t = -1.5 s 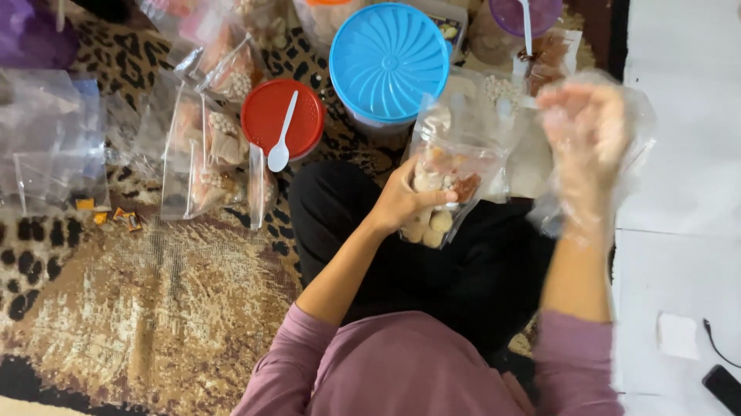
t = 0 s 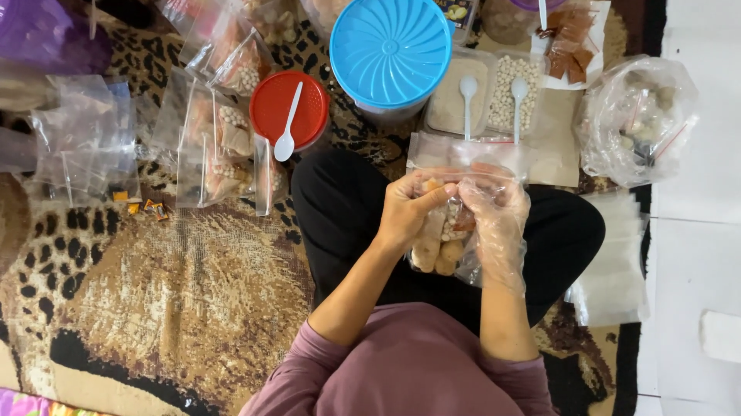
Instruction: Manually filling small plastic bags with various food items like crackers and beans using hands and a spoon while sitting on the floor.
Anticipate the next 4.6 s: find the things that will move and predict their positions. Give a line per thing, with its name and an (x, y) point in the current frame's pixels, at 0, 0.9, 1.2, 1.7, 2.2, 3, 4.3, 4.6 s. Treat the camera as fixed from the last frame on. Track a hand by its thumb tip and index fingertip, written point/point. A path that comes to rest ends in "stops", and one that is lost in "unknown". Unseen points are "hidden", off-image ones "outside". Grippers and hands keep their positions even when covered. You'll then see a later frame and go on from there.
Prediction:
left hand: (465, 184)/(457, 175) (427, 160)/(439, 161) (431, 165)/(443, 163) (437, 164)/(449, 165) (451, 167)/(463, 172) (444, 166)/(456, 171) (462, 193)/(458, 188) (447, 189)/(445, 189)
right hand: (457, 188)/(476, 167) (482, 165)/(482, 167) (482, 171)/(485, 178) (479, 173)/(484, 181) (476, 177)/(488, 184) (491, 178)/(501, 195) (499, 183)/(492, 186) (494, 189)/(490, 199)

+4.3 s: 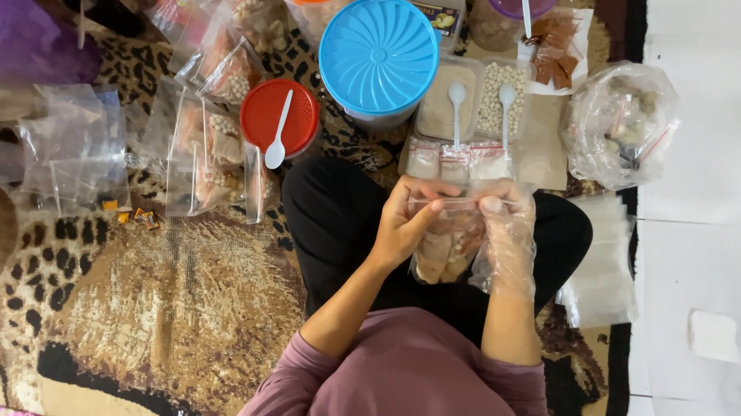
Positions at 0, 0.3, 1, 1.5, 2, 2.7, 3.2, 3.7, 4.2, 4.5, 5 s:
clear zip pouch of crackers, beans and seasoning: (447, 237) (444, 232) (449, 226) (444, 234) (445, 234) (447, 232) (445, 236) (444, 240) (445, 235) (441, 230) (423, 247)
left hand: (450, 199)/(446, 194) (435, 195)/(433, 196) (420, 184)/(423, 192) (455, 210)/(449, 197) (454, 209)/(450, 197) (440, 197)/(437, 194) (456, 206)/(453, 195) (461, 206)/(457, 197) (444, 184)/(448, 189) (417, 173)/(426, 195) (431, 184)/(424, 205)
right hand: (486, 189)/(479, 191) (481, 195)/(478, 205) (482, 191)/(483, 206) (482, 196)/(476, 208) (485, 196)/(478, 207) (490, 193)/(483, 205) (483, 193)/(476, 205) (450, 198)/(466, 192) (473, 181)/(485, 187) (482, 183)/(489, 200) (445, 212)/(449, 210)

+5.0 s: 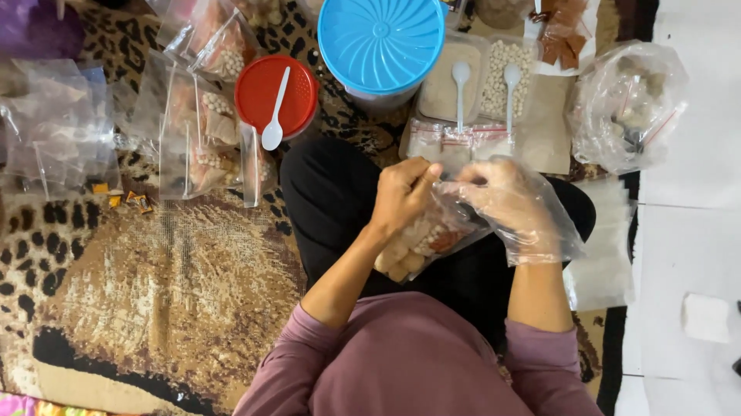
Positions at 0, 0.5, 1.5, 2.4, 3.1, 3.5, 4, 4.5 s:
clear zip pouch of crackers, beans and seasoning: (428, 231) (406, 218) (451, 193) (420, 163) (396, 185) (144, 299) (68, 290) (153, 219)
left hand: (436, 167)/(429, 189) (405, 153)/(409, 179) (445, 225)/(435, 180) (422, 193)/(411, 158) (431, 234)/(432, 182) (361, 255)/(357, 216) (226, 236)/(217, 236) (257, 203)/(239, 203)
right hand: (452, 195)/(456, 194) (473, 187)/(470, 199) (523, 158)/(501, 166) (467, 167)/(465, 162) (475, 186)/(474, 187) (460, 174)/(448, 172) (458, 178)/(445, 177) (457, 186)/(447, 187)

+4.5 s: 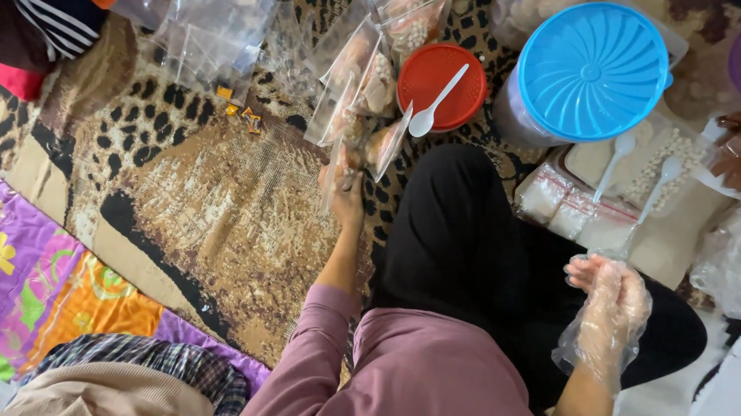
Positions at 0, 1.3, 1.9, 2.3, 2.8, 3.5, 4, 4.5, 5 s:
left hand: (361, 172)/(344, 164) (387, 178)/(384, 184) (372, 161)/(393, 163) (398, 189)/(402, 189) (393, 140)/(381, 135) (388, 128)/(373, 77) (411, 114)/(398, 76) (552, 207)/(563, 199) (546, 210)/(549, 178)
right hand: (609, 264)/(592, 258) (602, 265)/(587, 258) (603, 271)/(587, 262) (605, 272)/(589, 263) (610, 277)/(596, 269) (603, 274)/(587, 268) (607, 274)/(592, 268) (701, 257)/(679, 246) (649, 229)/(637, 219)

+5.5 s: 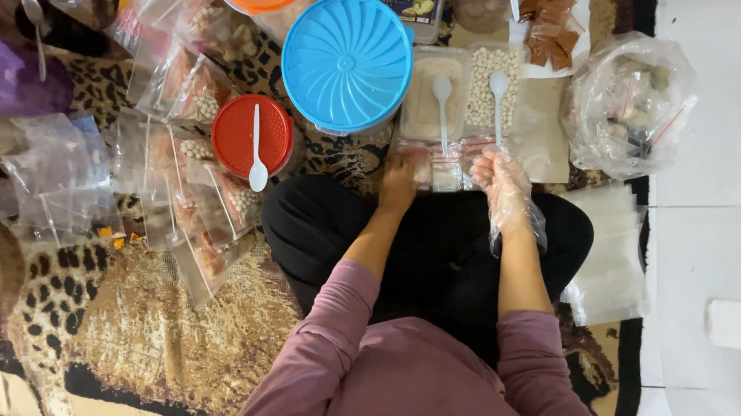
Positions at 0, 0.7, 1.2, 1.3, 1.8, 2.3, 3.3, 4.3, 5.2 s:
small empty clear zip bag: hidden hidden hidden hidden hidden hidden (431, 242) (427, 258) (418, 227)
left hand: (418, 184)/(406, 164) (401, 167)/(405, 167) (389, 161)/(389, 160) (398, 162)/(399, 162) (398, 161)/(398, 157) (388, 158)/(385, 155) (397, 253)/(392, 244) (424, 265)/(418, 257) (433, 242)/(432, 238)
right hand: (499, 158)/(487, 153) (495, 158)/(485, 153) (491, 158)/(483, 153) (491, 159)/(482, 154) (490, 161)/(481, 156) (487, 160)/(479, 157) (428, 251)/(443, 269) (433, 257)/(444, 265) (435, 245)/(438, 250)

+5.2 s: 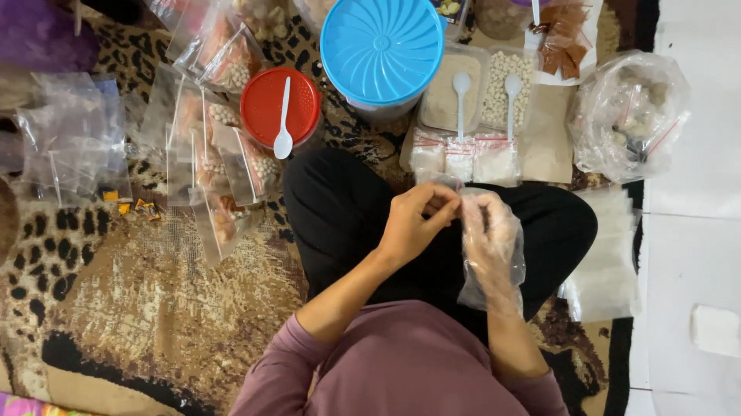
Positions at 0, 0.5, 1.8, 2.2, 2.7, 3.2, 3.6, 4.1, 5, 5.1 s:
small empty clear zip bag: (446, 188) (443, 183) (452, 189) (451, 192) (453, 215) (456, 216) (460, 212) (458, 182) (442, 125) (441, 127)
left hand: (458, 204)/(456, 201) (456, 206)/(456, 204) (447, 215)/(441, 222) (440, 215)/(435, 226) (460, 238)/(465, 200) (462, 227)/(464, 202) (460, 225)/(463, 201) (460, 195)/(466, 166) (449, 132)/(452, 114) (449, 131)/(451, 112)
right hand: (463, 202)/(463, 210) (464, 201)/(461, 210) (447, 213)/(452, 217) (452, 204)/(456, 216) (445, 221)/(451, 227) (458, 217)/(470, 220) (458, 209)/(472, 207) (461, 185)/(472, 171) (523, 118)/(521, 118) (531, 114)/(530, 119)

